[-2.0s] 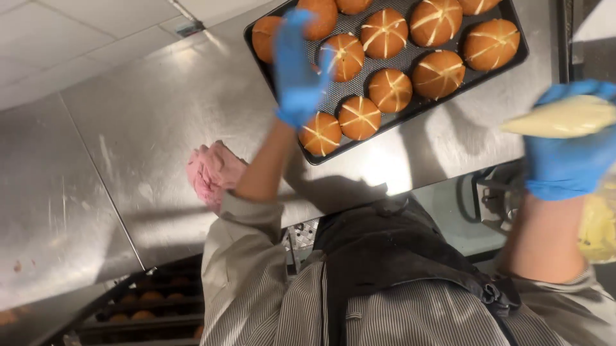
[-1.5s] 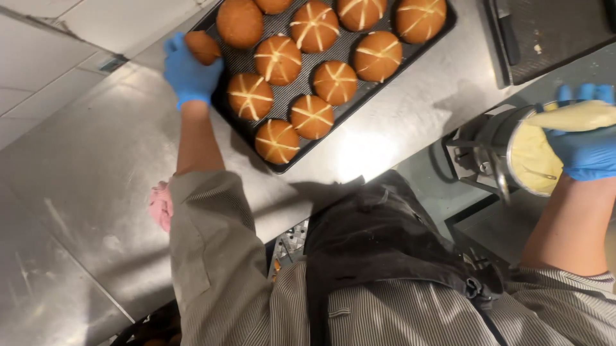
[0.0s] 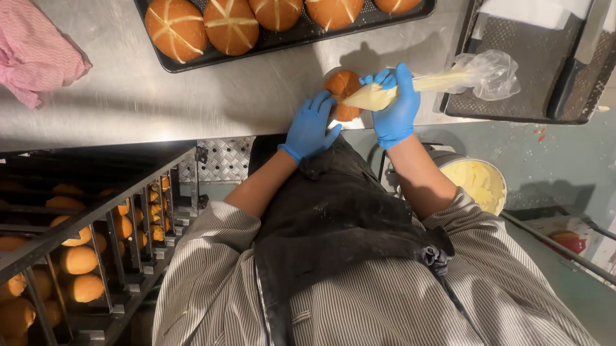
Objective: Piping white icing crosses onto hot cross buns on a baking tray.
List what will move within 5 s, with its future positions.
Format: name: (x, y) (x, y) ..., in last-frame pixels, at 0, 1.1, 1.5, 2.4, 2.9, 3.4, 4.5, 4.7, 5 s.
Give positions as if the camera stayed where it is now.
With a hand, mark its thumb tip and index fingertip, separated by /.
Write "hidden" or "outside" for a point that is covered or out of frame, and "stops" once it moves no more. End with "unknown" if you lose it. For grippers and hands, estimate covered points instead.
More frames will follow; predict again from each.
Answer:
round golden bun: (344, 93) (346, 92) (352, 98) (357, 95) (358, 96) (351, 97) (354, 102) (352, 103) (346, 103)
clear plastic piping bag: (428, 84) (417, 79) (426, 85) (444, 68) (460, 73) (419, 73) (459, 73) (419, 78) (400, 75)
left hand: (339, 127)/(332, 99) (324, 101)/(337, 78) (325, 119)/(340, 101) (327, 114)/(346, 89) (332, 122)/(346, 94) (335, 123)/(333, 99) (328, 121)/(340, 94) (332, 123)/(338, 96) (332, 123)/(329, 103)
right hand: (404, 66)/(393, 84) (380, 64)/(369, 85) (389, 67)/(377, 86) (409, 53)/(395, 74) (439, 60)/(426, 70) (373, 64)/(366, 84) (430, 64)/(415, 80) (379, 75)/(371, 93) (360, 72)/(355, 87)

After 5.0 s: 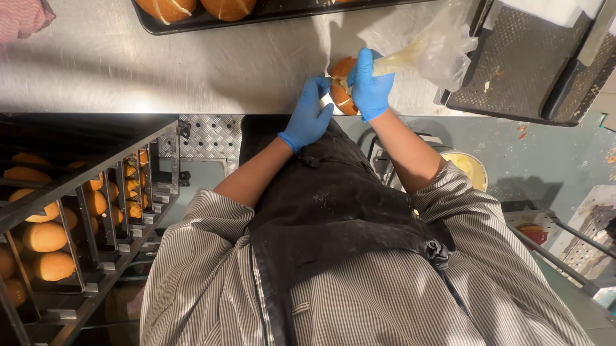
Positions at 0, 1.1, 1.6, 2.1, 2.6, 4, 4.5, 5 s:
round golden bun: (346, 86) (348, 89) (341, 95) (336, 93) (336, 93) hidden (351, 95) (357, 93)
clear plastic piping bag: (406, 60) (486, 72) (405, 74) (396, 72) (433, 111) (483, 95) (474, 82) (471, 82)
left hand: (329, 107)/(328, 84) (322, 104)/(333, 81) (322, 125)/(329, 105) (313, 120)/(318, 107) (389, 144)/(383, 69) (369, 109)/(380, 94) (327, 90)/(344, 77) (335, 121)/(340, 99)
right hand: (365, 53)/(357, 69) (476, 55)/(453, 72) (365, 71)/(359, 86) (352, 68)/(351, 81) (403, 77)/(399, 83) (510, 67)/(468, 92) (489, 64)/(479, 69) (458, 66)/(432, 91)

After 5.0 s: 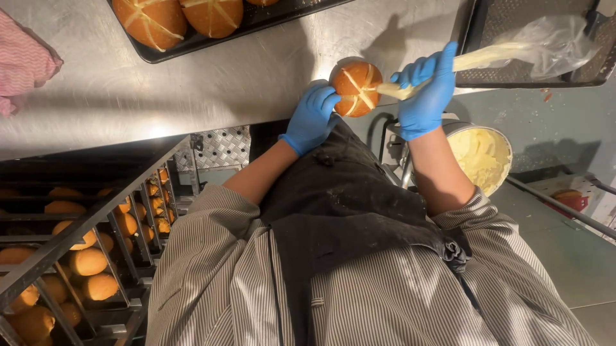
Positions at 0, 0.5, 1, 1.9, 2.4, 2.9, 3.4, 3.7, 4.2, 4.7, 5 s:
round golden bun: (356, 88) (349, 91) (342, 93) (363, 86) (363, 70) outside outside outside hidden hidden hidden
clear plastic piping bag: (472, 61) (419, 54) (383, 53) (526, 59) (544, 111) (519, 130) (477, 148) (369, 126) (457, 244) (483, 271) (479, 270)
left hand: (338, 119)/(339, 97) (341, 128)/(337, 91) (328, 123)/(327, 97) (352, 103)/(349, 92) (334, 70)/(347, 50) outside outside (402, 152)/(447, 106) (462, 226)/(489, 230) (477, 238)/(471, 236) (513, 242)/(501, 249)
right hand: (456, 47)/(432, 76) (366, 63)/(361, 85) (347, 59)/(347, 78) (491, 45)/(466, 75) (534, 87)/(501, 110) (512, 108)/(476, 126) (417, 116)/(407, 122) (367, 124)/(377, 114) (478, 249)/(477, 234) (519, 298)/(512, 297) (500, 286)/(498, 272)

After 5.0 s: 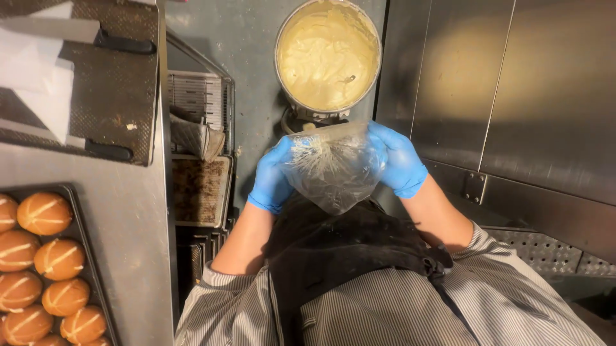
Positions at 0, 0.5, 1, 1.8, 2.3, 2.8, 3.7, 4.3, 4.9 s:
clear plastic piping bag: (329, 165) (317, 119) (294, 126) (299, 86) (323, 39) (285, 75) (283, 118) (294, 77) (314, 98)
left hand: (283, 138)/(308, 136) (279, 108)/(288, 94) (296, 131)/(316, 109) (300, 102)/(310, 62) (333, 83)/(350, 94) (363, 102)/(379, 111) (285, 78)/(312, 90) (280, 83)/(298, 83) (307, 91)/(314, 84)
right hand: (374, 129)/(353, 130) (361, 95)/(342, 90) (338, 73)/(321, 72) (358, 82)/(348, 90) (288, 67)/(296, 43) (326, 88)/(343, 84) (342, 113)/(332, 119) (286, 121)/(299, 118) (316, 143)/(324, 145)

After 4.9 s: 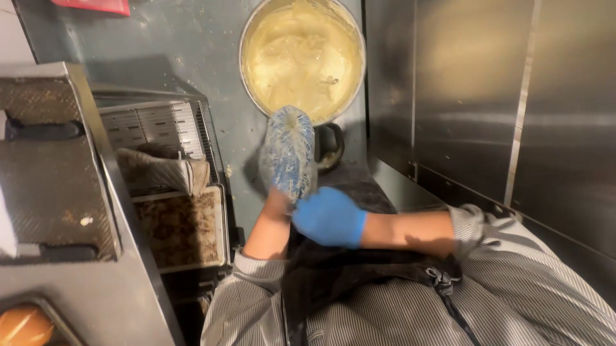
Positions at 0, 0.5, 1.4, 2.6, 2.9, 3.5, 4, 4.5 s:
clear plastic piping bag: (290, 154) (274, 145) (277, 134) (295, 98) (282, 88) (279, 92) (285, 92) (265, 88)
metal spoon: (331, 82) (321, 94) (328, 88) (304, 87) (298, 87) (302, 95) (311, 78) hidden
left hand: (280, 139)/(288, 126) (272, 139)/(280, 126) (289, 120)/(288, 121) (317, 95)/(289, 79) (303, 88)/(291, 76) (301, 88)/(294, 81) (305, 95)/(298, 80) (274, 87)/(290, 79)
right hand: (302, 220)/(312, 220) (328, 103)/(332, 98) (338, 90)/(341, 91) unknown

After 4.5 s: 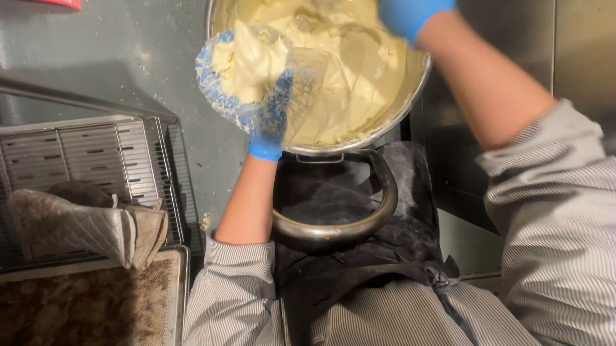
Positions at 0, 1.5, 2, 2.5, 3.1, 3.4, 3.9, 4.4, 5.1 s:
clear plastic piping bag: (255, 79) (280, 71) (282, 74) (264, 74) (285, 68) (290, 51) hidden hidden hidden
metal spoon: hidden (329, 27) (365, 13) (343, 5) hidden hidden hidden hidden hidden
left hand: (271, 79)/(299, 66) (312, 81)/(300, 54) (303, 79)/(293, 50) (315, 118)/(308, 89) (322, 146)/(311, 116) (338, 134)/(309, 80) unknown

